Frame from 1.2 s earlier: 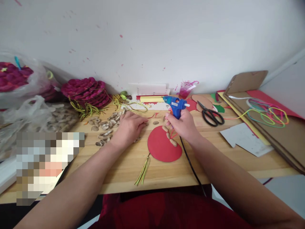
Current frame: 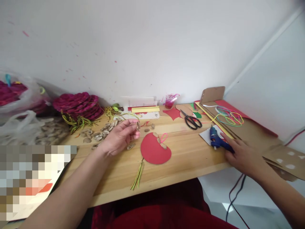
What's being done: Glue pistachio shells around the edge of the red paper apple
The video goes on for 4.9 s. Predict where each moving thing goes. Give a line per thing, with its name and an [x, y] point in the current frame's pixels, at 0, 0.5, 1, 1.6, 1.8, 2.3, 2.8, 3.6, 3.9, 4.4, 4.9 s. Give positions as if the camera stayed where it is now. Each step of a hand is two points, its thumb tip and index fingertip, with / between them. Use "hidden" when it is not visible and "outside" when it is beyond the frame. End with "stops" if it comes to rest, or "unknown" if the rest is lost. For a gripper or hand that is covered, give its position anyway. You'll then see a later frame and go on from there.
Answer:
black-handled scissors: [191, 120] [191, 120] [188, 119] [167, 124] [155, 124] [156, 123] [153, 125] [155, 140] [152, 140] stops
tan nut shell: [138, 126] [141, 130] [141, 127] [142, 127] [144, 130] [146, 132] [146, 130] [139, 124] stops
left hand: [140, 125]/[138, 122] [140, 128]/[140, 125] [140, 131]/[140, 123] [143, 134]/[142, 120] [144, 137]/[146, 124] [147, 139]/[147, 125] [146, 134]/[144, 129] [138, 125]/[136, 122] stops
right hand: [228, 148]/[220, 134] [191, 125]/[192, 125] [190, 124]/[195, 125] [158, 128]/[161, 134] [144, 130]/[147, 133] [145, 132]/[150, 135] [146, 135]/[149, 134] [153, 149]/[163, 148] [149, 150]/[161, 146] [150, 145]/[163, 145] [149, 144]/[163, 144]

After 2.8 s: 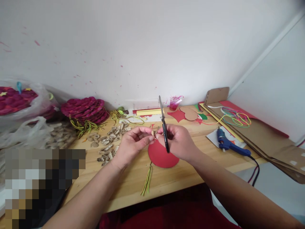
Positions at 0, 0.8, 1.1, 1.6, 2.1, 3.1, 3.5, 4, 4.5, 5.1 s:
black-handled scissors: [164, 129] [166, 145] [163, 144] [163, 143] [163, 142] [169, 137] [171, 140] [162, 144] stops
tan nut shell: [154, 134] [147, 127] [147, 128] [146, 128] [146, 128] [145, 129] [146, 130] [146, 128] stops
left hand: [155, 138]/[152, 133] [147, 129]/[144, 125] [148, 130]/[145, 126] [147, 130]/[144, 126] [146, 130]/[144, 124] [143, 130]/[142, 124] [146, 132]/[143, 125] stops
right hand: [155, 138]/[157, 138] [162, 153]/[171, 152] [158, 154]/[170, 150] [159, 149]/[171, 149] [158, 148]/[171, 148] [160, 138]/[172, 145] [165, 144]/[174, 147] [158, 149]/[168, 150] [157, 149]/[169, 150] [155, 148]/[168, 149]

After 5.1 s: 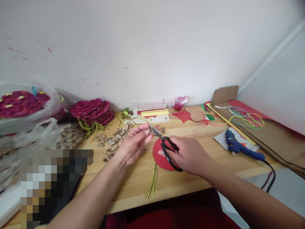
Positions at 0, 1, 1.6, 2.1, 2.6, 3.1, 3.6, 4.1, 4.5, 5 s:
blue hot glue gun: [237, 146] [237, 146] [237, 146] [237, 146] [237, 146] [237, 146] [237, 146] [237, 146] [236, 146] [248, 142]
black-handled scissors: [166, 145] [165, 144] [173, 139] [188, 136] [201, 126] [209, 119] [203, 119] stops
left hand: [151, 132]/[147, 126] [149, 131]/[148, 126] [148, 129]/[147, 124] [150, 138]/[153, 135] [146, 137]/[147, 138] [147, 139]/[148, 141] [148, 139]/[148, 141] [146, 135]/[148, 134] [148, 135]/[145, 140] [148, 140]/[148, 141]
right hand: [160, 150]/[174, 151] [162, 145]/[171, 149] [166, 140]/[177, 146] [186, 137]/[193, 142] [201, 128]/[203, 131] [208, 120]/[214, 125] [210, 119]/[210, 119] unknown

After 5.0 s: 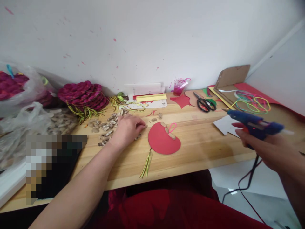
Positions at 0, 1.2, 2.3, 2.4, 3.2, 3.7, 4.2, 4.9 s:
blue hot glue gun: [255, 124] [184, 104] [183, 105] [183, 105] [176, 114] [176, 114] [175, 114] [173, 118]
left hand: [143, 125]/[144, 127] [145, 124]/[145, 126] [145, 124]/[145, 125] [145, 123]/[146, 124] [160, 128]/[158, 127] [161, 130]/[160, 130] [162, 130]/[160, 129] [161, 128]/[159, 128]
right hand: [235, 129]/[236, 126] [173, 111]/[169, 114] [172, 113]/[171, 116] [172, 113]/[169, 116] [163, 126]/[163, 123] [164, 123]/[162, 125] [162, 124]/[163, 126] [166, 126]/[167, 127]

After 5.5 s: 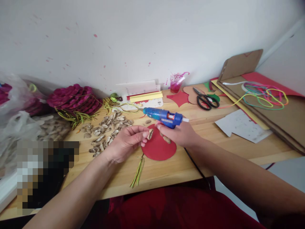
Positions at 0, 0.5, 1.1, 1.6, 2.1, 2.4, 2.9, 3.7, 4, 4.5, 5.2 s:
blue hot glue gun: [164, 118] [184, 108] [252, 132] [247, 144] stops
black-handled scissors: [205, 100] [205, 100] [205, 100] [205, 100] [210, 92] [187, 108] [149, 115] [164, 132] [165, 133] [166, 132] [168, 133]
tan nut shell: [150, 134] [142, 127] [139, 127] [137, 126] [128, 121] [133, 125] [139, 134] [139, 131] [142, 133] stops
left hand: [150, 134]/[150, 132] [142, 128]/[142, 126] [140, 129]/[139, 125] [138, 128]/[138, 125] [127, 122]/[130, 125] [131, 127]/[136, 127] [137, 133]/[142, 130] [136, 134]/[138, 124] [140, 135]/[141, 125] [141, 134]/[143, 125] [143, 137]/[144, 126]
right hand: [158, 125]/[160, 128] [171, 117]/[171, 117] [248, 134]/[246, 119] [216, 110]/[213, 105] [203, 93]/[208, 98] [171, 116]/[179, 114] [131, 138]/[141, 129] [154, 142]/[169, 133] [158, 141]/[169, 129] [158, 139]/[169, 129] [162, 138]/[174, 133]

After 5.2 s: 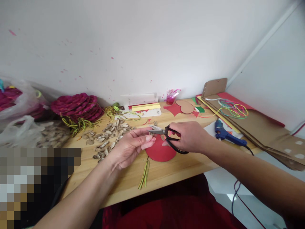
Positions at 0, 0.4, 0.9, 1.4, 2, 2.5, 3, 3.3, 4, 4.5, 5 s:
blue hot glue gun: [225, 134] [225, 134] [225, 134] [225, 134] [225, 134] [225, 134] [225, 134] [225, 134] [226, 133] [207, 118] [180, 113]
black-handled scissors: [170, 136] [170, 136] [171, 136] [173, 131] [185, 121] [188, 111] stops
tan nut shell: [152, 134] [151, 135] [151, 134] [150, 131] [140, 126] hidden hidden hidden hidden hidden hidden
left hand: [152, 138]/[151, 129] [152, 139]/[151, 130] [151, 139]/[152, 131] [150, 137]/[151, 127] [144, 130]/[144, 121] [144, 126]/[142, 123] [136, 132]/[142, 129] [136, 133]/[143, 127] [137, 129]/[138, 130] [137, 129]/[138, 130] [136, 128]/[139, 127]
right hand: [165, 140]/[175, 136] [164, 142]/[176, 137] [164, 142]/[176, 136] [168, 133]/[180, 132] [180, 123]/[188, 128] [188, 113]/[191, 112] [233, 128]/[234, 129] [230, 134]/[233, 133] [228, 139]/[231, 131] [193, 120]/[188, 125] [174, 119]/[169, 124]

